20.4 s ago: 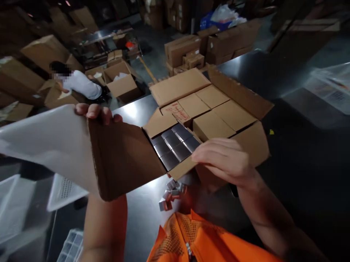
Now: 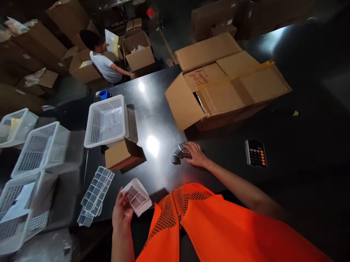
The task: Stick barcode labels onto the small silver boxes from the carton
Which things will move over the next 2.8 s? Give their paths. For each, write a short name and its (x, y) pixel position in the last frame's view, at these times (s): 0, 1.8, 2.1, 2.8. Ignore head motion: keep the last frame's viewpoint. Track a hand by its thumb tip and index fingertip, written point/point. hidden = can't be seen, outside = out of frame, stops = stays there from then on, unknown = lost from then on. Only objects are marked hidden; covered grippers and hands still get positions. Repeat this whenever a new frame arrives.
curled barcode label sheet: (137, 197) hidden hidden (149, 179)

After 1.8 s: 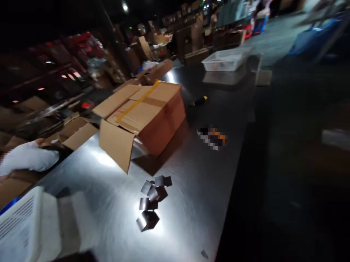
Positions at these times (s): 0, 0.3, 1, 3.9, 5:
small silver box: (166, 181) (166, 181) (166, 181) (159, 175) (169, 174)

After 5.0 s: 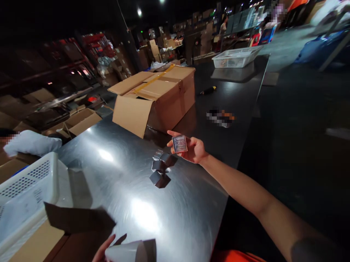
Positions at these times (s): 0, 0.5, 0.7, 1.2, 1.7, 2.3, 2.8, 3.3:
small silver box: (180, 144) (177, 142) (174, 149) (171, 150) (171, 150) (171, 150) (171, 150) (164, 155)
bunch of small silver boxes: (157, 171) (157, 171) (157, 171) (148, 186) (134, 203) (52, 174) outside outside
right hand: (188, 144)/(168, 134) (174, 150)/(169, 134) (167, 162)/(161, 141) (154, 189)/(146, 180) (136, 211)/(130, 201) (52, 185)/(62, 174) outside (154, 174)/(152, 167)

